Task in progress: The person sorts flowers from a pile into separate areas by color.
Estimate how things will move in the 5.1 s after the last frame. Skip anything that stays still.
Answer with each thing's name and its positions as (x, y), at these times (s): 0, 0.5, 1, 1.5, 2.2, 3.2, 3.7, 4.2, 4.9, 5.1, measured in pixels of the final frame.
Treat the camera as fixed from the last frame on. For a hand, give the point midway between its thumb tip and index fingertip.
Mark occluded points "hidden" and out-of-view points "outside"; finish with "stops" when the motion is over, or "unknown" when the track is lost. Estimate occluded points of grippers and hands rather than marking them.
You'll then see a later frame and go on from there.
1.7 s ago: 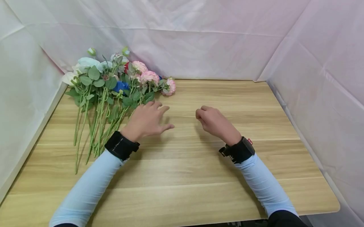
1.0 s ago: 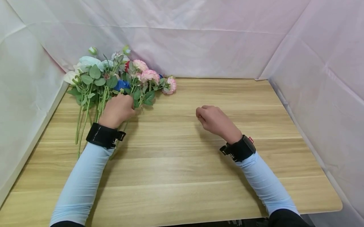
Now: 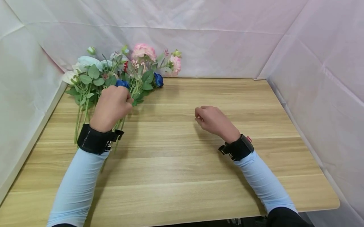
pink flower stem: (142, 81) (146, 81) (169, 87) (178, 88) (181, 87) (202, 80) (245, 75) (259, 88) (258, 98) (258, 98)
left hand: (121, 100) (132, 103) (161, 110) (175, 112) (180, 113) (178, 108) (176, 107) (176, 108) (178, 115) (178, 115)
right hand: (197, 119) (191, 121) (177, 121) (172, 121) (176, 124) (204, 109) (241, 101) (262, 113) (263, 122) (264, 122)

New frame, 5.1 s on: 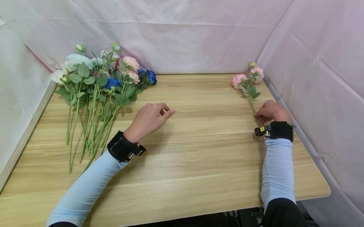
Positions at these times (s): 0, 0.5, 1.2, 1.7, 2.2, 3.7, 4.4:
left hand: (172, 112) (172, 113) (170, 113) (170, 112) (170, 112) (116, 110) (113, 111)
right hand: (257, 117) (257, 115) (237, 96) (204, 109) (194, 116) stops

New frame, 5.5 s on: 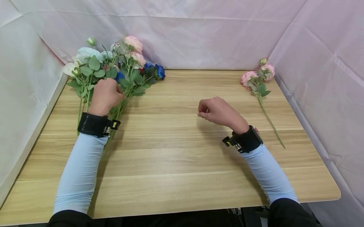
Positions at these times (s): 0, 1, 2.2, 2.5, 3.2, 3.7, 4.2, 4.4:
pink flower stem: (127, 82) (138, 82) (177, 90) (182, 92) (182, 91) (182, 91) (184, 89) (189, 86)
left hand: (120, 99) (136, 96) (173, 108) (179, 109) (180, 108) stops
right hand: (200, 115) (200, 114) (179, 114) (178, 114) (179, 112) (180, 112) (184, 109) (188, 105)

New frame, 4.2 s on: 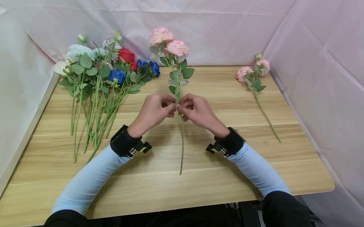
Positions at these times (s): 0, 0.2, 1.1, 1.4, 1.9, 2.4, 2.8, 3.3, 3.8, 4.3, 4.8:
pink flower stem: (178, 87) (183, 84) (230, 76) (243, 76) (259, 80) (261, 83) (261, 83) (255, 82) stops
left hand: (177, 105) (178, 105) (177, 106) (176, 106) (177, 107) (177, 108) (178, 110) (177, 108) (177, 108) (176, 107) (161, 94)
right hand: (179, 107) (184, 102) (231, 86) (244, 86) (259, 89) (262, 94) (262, 95) (265, 85) (228, 83) (198, 103) (196, 106)

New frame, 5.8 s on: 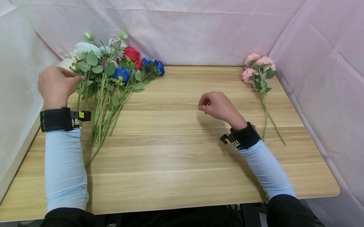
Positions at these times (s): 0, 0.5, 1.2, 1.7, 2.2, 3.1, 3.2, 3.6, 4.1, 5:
pale blue flower stem: (88, 77) (85, 78) (83, 78) (76, 68) (93, 63) (156, 77) (162, 80) (176, 84) stops
left hand: (78, 76) (85, 91) (79, 89) (76, 86) (91, 73) (153, 90) (158, 93) (172, 97) (178, 98) (179, 95)
right hand: (199, 108) (198, 109) (198, 110) (198, 110) (198, 110) (187, 110) (184, 111) (171, 112) (170, 111) (176, 110)

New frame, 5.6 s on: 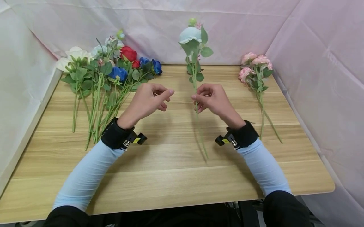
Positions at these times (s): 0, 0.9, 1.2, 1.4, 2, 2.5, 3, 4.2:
pale blue flower stem: (195, 76) (226, 80) (229, 84) (231, 87) (230, 91) stops
left hand: (173, 93) (169, 97) (169, 98) (169, 98) (169, 100) (169, 101) (169, 101) (159, 95)
right hand: (193, 97) (226, 94) (230, 97) (231, 101) (230, 106) (232, 105) (228, 96) (198, 106)

